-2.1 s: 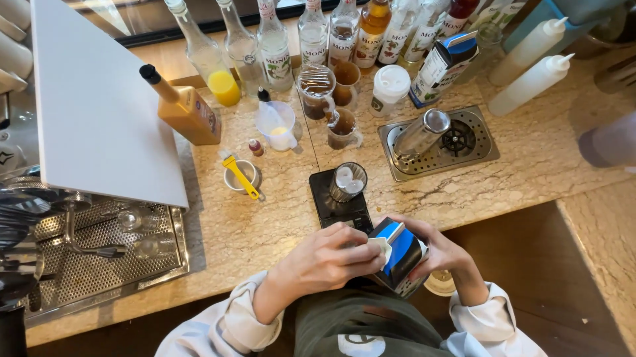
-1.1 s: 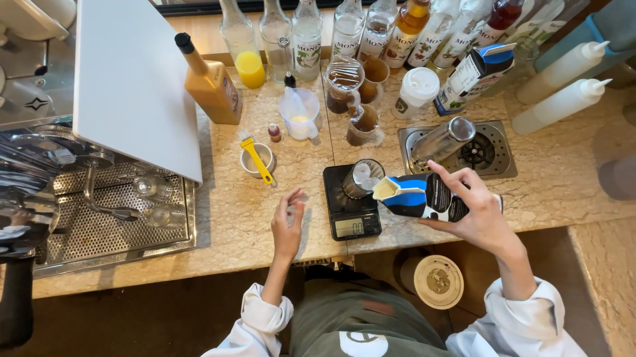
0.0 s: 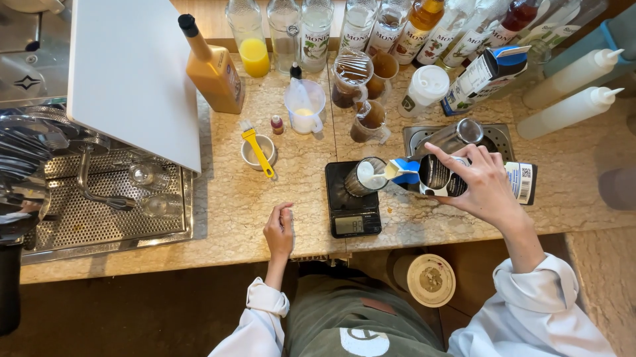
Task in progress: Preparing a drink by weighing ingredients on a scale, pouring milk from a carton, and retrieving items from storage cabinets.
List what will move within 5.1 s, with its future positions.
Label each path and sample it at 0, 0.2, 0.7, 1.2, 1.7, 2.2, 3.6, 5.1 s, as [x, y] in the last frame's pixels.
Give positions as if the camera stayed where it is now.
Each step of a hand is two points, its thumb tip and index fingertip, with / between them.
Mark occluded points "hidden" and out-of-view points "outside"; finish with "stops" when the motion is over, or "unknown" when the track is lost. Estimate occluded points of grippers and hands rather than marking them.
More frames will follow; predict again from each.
blue and black milk carton: [457, 178] [459, 178] [461, 179] [462, 178] [462, 177] [465, 178] [465, 175] [466, 159]
right hand: [434, 199]/[431, 148] [437, 201]/[431, 147] [438, 202]/[431, 146] [440, 203]/[431, 146] [442, 203]/[431, 146] [443, 202]/[433, 145] [441, 198]/[430, 143] [441, 188]/[415, 134]

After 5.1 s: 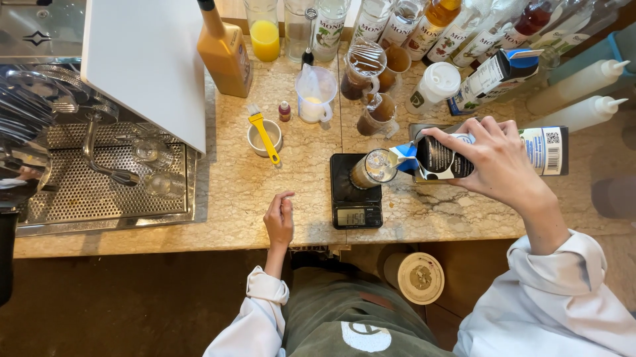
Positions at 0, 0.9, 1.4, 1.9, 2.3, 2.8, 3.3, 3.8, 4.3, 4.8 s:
blue and black milk carton: [479, 155] [480, 150] [464, 199] [600, 182] [621, 163] stops
blue and black milk carton: [492, 81] [492, 81] [492, 81] [492, 81] [492, 81] [482, 81] [490, 85] [621, 210] outside outside
left hand: [287, 200]/[294, 196] [288, 201]/[295, 196] [316, 229]/[324, 228] [480, 219]/[476, 222] [458, 74]/[480, 41] [463, 71]/[472, 59] [469, 82]/[477, 74] [608, 200]/[629, 197] outside outside
right hand: [448, 184]/[429, 128] [447, 178]/[418, 132] [446, 213]/[491, 172] [579, 176]/outside [574, 169]/outside [522, 164]/[532, 155] [476, 92]/[509, 56] [599, 203]/outside outside outside

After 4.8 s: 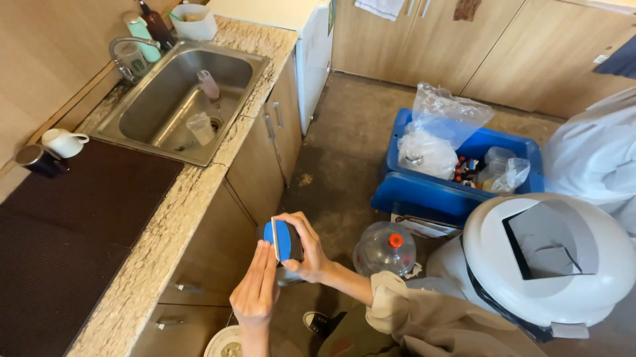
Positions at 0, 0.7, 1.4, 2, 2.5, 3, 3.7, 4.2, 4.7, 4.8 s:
blue and black milk carton: [282, 248] outside outside outside outside outside outside outside outside outside
left hand: [267, 259]/[272, 245] outside outside outside outside outside outside outside outside outside
right hand: [285, 261]/[276, 218] outside outside outside outside outside outside outside outside outside

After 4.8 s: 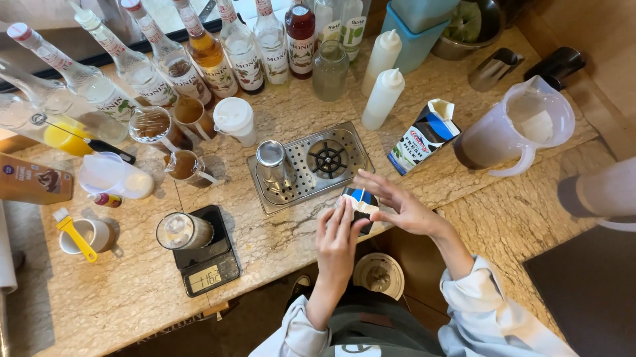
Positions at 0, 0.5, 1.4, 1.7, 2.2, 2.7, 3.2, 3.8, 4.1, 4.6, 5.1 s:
blue and black milk carton: [360, 208] [355, 217] stops
left hand: [366, 220]/[352, 203] [366, 231]/[339, 202] [354, 225]/[351, 218] [358, 219]/[357, 220] [353, 206]/[353, 206] [356, 230]/[360, 225] [357, 216]/[358, 215] [355, 224]/[355, 220] [352, 221]/[353, 221] [345, 219]/[355, 219] [347, 219]/[355, 220]
right hand: [364, 220]/[360, 171] [360, 231]/[342, 200] [354, 223]/[351, 218] [357, 214]/[355, 195] [357, 224]/[369, 219] [365, 217]/[362, 219] [363, 208]/[358, 209] stops

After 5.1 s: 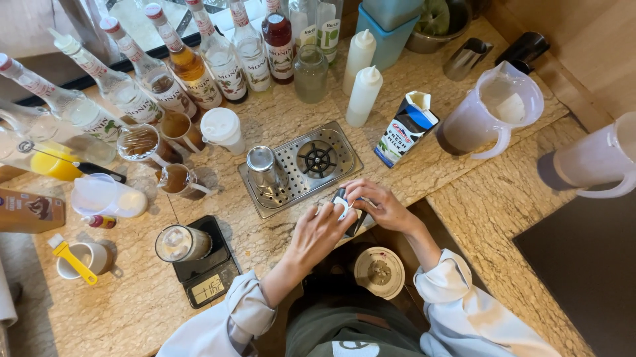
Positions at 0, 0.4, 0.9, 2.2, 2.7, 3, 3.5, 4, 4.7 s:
blue and black milk carton: [348, 210] [347, 210] [343, 210] [347, 210] [335, 218] [290, 231] [220, 245] [222, 239] [228, 234]
left hand: [341, 214]/[348, 214] [350, 215]/[348, 221] [349, 223]/[342, 223] [354, 227]/[330, 201] [291, 258]/[278, 236] [158, 296]/[177, 289] [151, 277]/[168, 275] stops
right hand: [351, 204]/[347, 206] [348, 204]/[345, 206] [348, 201]/[344, 205] [353, 231]/[344, 179] [332, 244]/[340, 198] [289, 251]/[297, 202] [240, 262]/[231, 214] [242, 254]/[231, 205] [247, 251]/[234, 200]

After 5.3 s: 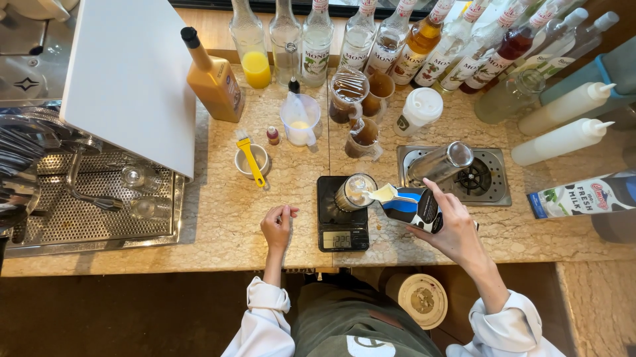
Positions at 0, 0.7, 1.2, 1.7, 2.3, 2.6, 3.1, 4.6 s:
blue and black milk carton: [413, 207] [416, 206] [448, 219] [457, 219] [457, 219] [457, 219] [457, 219] hidden
drinking glass with ice: [356, 192] [356, 192] [352, 194] [352, 193] [359, 204] [386, 238] outside outside
left hand: [287, 205]/[297, 210] [288, 206]/[297, 211] [357, 219]/[336, 177] [359, 209]/[344, 180] [367, 220]/[353, 186] [381, 253]/[381, 220] outside/[498, 335] outside
right hand: [407, 229]/[425, 179] [403, 227]/[429, 180] [423, 225]/[473, 210] [411, 256]/[420, 239] [392, 243]/[389, 230] [421, 279]/[413, 275] outside outside

